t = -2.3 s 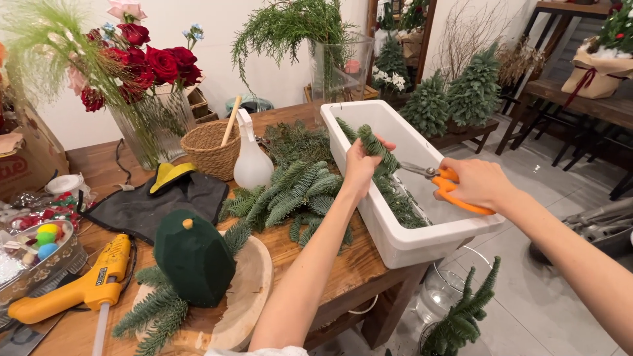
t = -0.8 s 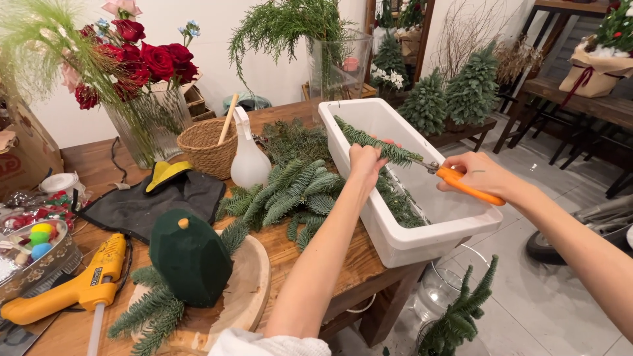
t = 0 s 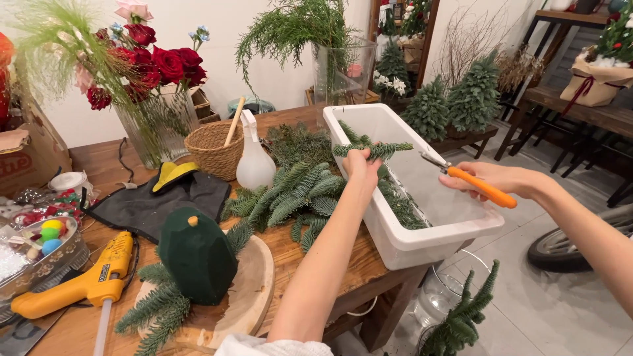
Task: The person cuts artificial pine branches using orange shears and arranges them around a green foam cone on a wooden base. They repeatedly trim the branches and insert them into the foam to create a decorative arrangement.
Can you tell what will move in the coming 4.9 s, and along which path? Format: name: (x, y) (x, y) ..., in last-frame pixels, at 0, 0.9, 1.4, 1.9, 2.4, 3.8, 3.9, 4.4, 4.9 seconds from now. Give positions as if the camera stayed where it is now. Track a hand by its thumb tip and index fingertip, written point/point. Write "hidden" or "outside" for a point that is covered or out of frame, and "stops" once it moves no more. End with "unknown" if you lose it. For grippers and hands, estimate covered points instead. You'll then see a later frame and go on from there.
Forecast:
orange-handled shears: (467, 179) (455, 176) (454, 181) (453, 187) (446, 187) (466, 164) (441, 203) (333, 264) (344, 264)
small single pine sprig: (374, 149) (377, 150) (378, 151) (378, 154) (381, 155) (375, 114) (343, 114) (287, 275) (274, 279)
left hand: (369, 158)/(366, 149) (373, 156)/(368, 149) (375, 155)/(361, 154) (370, 156)/(362, 154) (382, 154)/(373, 155) (376, 142)/(374, 127) (338, 147)/(333, 123) (274, 275)/(278, 272) (263, 282)/(266, 274)
right hand: (439, 181)/(449, 188) (425, 171)/(441, 181) (424, 182)/(438, 185) (431, 197)/(448, 184) (418, 195)/(439, 182) (446, 181)/(445, 163) (415, 206)/(421, 176) (332, 272)/(338, 252) (275, 288)/(267, 269)

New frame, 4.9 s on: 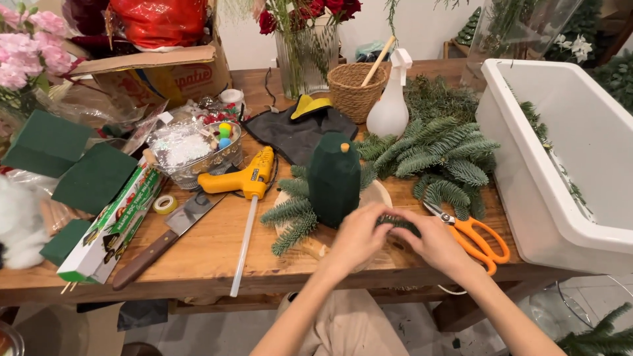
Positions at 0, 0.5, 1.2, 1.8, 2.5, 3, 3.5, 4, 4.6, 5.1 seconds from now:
small single pine sprig: (398, 223) (393, 196) (404, 198) (392, 195) (385, 197) (383, 194) (379, 191) (373, 188) (382, 193) (402, 200)
left hand: (389, 223)/(393, 216) (338, 162)/(306, 117) (355, 164)/(326, 123) (354, 160)/(326, 123) (355, 158)/(327, 126) (353, 155)/(326, 126) (354, 155)/(327, 127) (353, 155)/(326, 127) (354, 156)/(326, 127) (341, 151)/(325, 131)
right hand: (395, 233)/(390, 213) (395, 204)/(395, 195) (398, 190)/(393, 192) (397, 204)/(390, 204) (383, 206)/(384, 198) (382, 203)/(384, 196) (376, 200)/(378, 194) (369, 198)/(371, 193) (372, 213)/(379, 187) (455, 163)/(474, 146)

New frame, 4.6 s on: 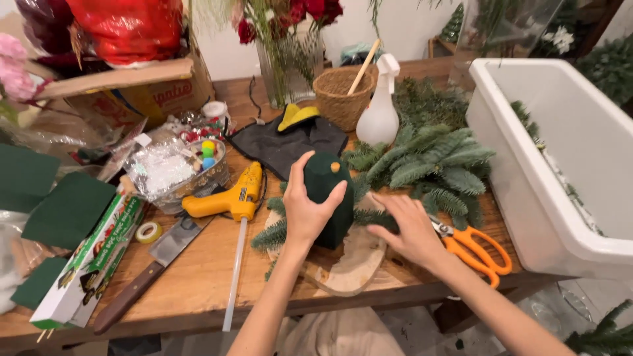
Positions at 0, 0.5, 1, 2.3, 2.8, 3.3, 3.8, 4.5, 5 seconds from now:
large fan-shaped pine branch: hidden hidden (549, 145) outside (617, 131) (631, 122) outside outside (449, 210)
left hand: (344, 182)/(312, 151) (329, 185)/(310, 165) (442, 211)/(445, 204) (629, 146)/(584, 127) (571, 125)/(564, 120) (580, 116)/(574, 108) (591, 115)/(546, 111) (552, 136)/(534, 125) (372, 285)/(376, 281)
right hand: (367, 235)/(371, 206) (449, 177)/(466, 159) (534, 163)/(529, 135) outside outside (612, 152)/(621, 133) outside/(632, 142) outside (485, 229)/(457, 207)

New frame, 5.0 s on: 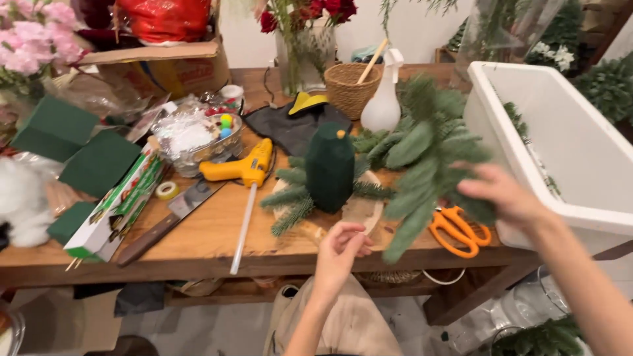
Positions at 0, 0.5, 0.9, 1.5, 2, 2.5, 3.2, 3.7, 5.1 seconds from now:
orange-handled shears: (456, 227) (456, 227) (456, 227) (456, 227) (456, 227) (444, 218) (468, 229) (485, 230) (482, 219)
large fan-shaped pine branch: (430, 163) (360, 233) (354, 223) (388, 202) (517, 87) outside (563, 140) stops
left hand: (362, 231)/(366, 229) (327, 258)/(330, 255) (325, 260)/(330, 256) (381, 247)/(363, 221) (470, 106)/(455, 93) (632, 154)/(617, 137) (551, 121)/(536, 120) (448, 161)/(462, 142) (458, 167)/(471, 146)
right hand: (460, 186)/(440, 173) (391, 230)/(395, 205) (378, 219)/(375, 197) (413, 207)/(397, 193) (540, 181)/(497, 167) (456, 233)/(447, 218) (470, 226)/(464, 219) (476, 232)/(469, 222) (491, 199)/(475, 205)

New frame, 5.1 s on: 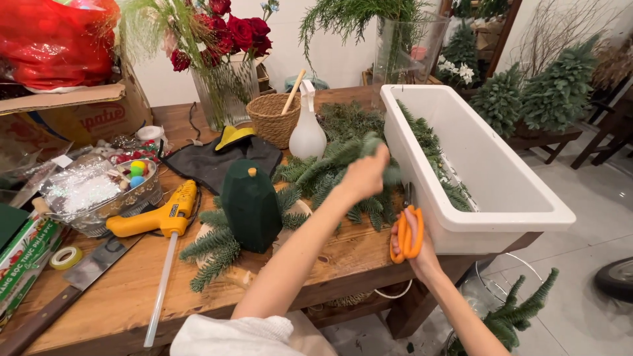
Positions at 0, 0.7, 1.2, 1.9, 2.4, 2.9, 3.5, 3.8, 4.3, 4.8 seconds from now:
orange-handled shears: (408, 227) (407, 230) (407, 229) (407, 229) (404, 228) (402, 228) (401, 206) (398, 205) (385, 200) (384, 207)
star-shaped pine branch: hidden hidden hidden hidden (356, 159) (379, 164) (366, 154) (360, 171) (356, 180) (358, 167)
forked blue-green pine branch: (341, 160) (312, 129) (327, 145) (304, 133) (327, 155) (318, 163) stops
left hand: (377, 182)/(385, 161) (337, 162)/(341, 144) (355, 180)/(353, 157) (333, 154)/(335, 145) (373, 188)/(356, 182) (374, 154)/(372, 159) (334, 134)/(335, 145) (372, 195)/(366, 198) (328, 191)/(331, 187) (338, 181)/(332, 171)
right hand: (407, 210)/(396, 216) (409, 212)/(396, 215) (407, 213)/(395, 216) (406, 213)/(394, 219) (406, 212)/(393, 215) (402, 203)/(392, 216) (410, 179)/(389, 193) (414, 180)/(387, 185) (371, 188)/(382, 191) (383, 185)/(376, 190)

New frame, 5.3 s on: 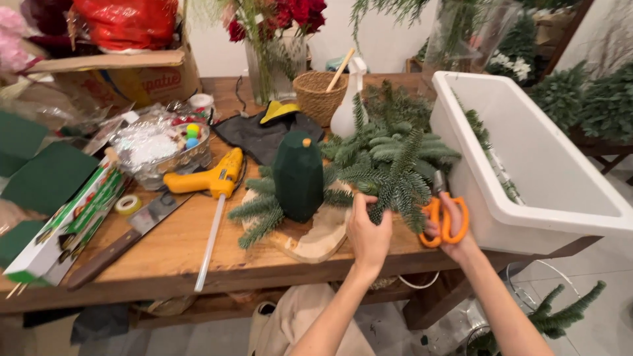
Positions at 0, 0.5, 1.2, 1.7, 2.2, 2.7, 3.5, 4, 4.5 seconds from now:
orange-handled shears: (443, 214) (445, 217) (447, 216) (446, 216) (443, 218) (449, 218) (441, 229) (443, 216) (438, 209)
star-shaped pine branch: (394, 183) (326, 225) (306, 226) (306, 226) (341, 214) (422, 153) (418, 158) stops
left hand: (386, 213)/(374, 203) (339, 272)/(340, 265) (336, 258)/(320, 260) (335, 257)/(322, 260) (356, 257)/(347, 252) (404, 173)/(389, 147) (400, 193)/(413, 149) (391, 192)/(410, 147) (385, 191)/(408, 146)
right hand: (441, 194)/(425, 203) (444, 195)/(429, 201) (445, 194)/(428, 199) (443, 194)/(428, 200) (437, 200)/(425, 202) (442, 197)/(432, 199) (433, 200)/(418, 223) (423, 198)/(424, 214) (416, 197)/(423, 209)

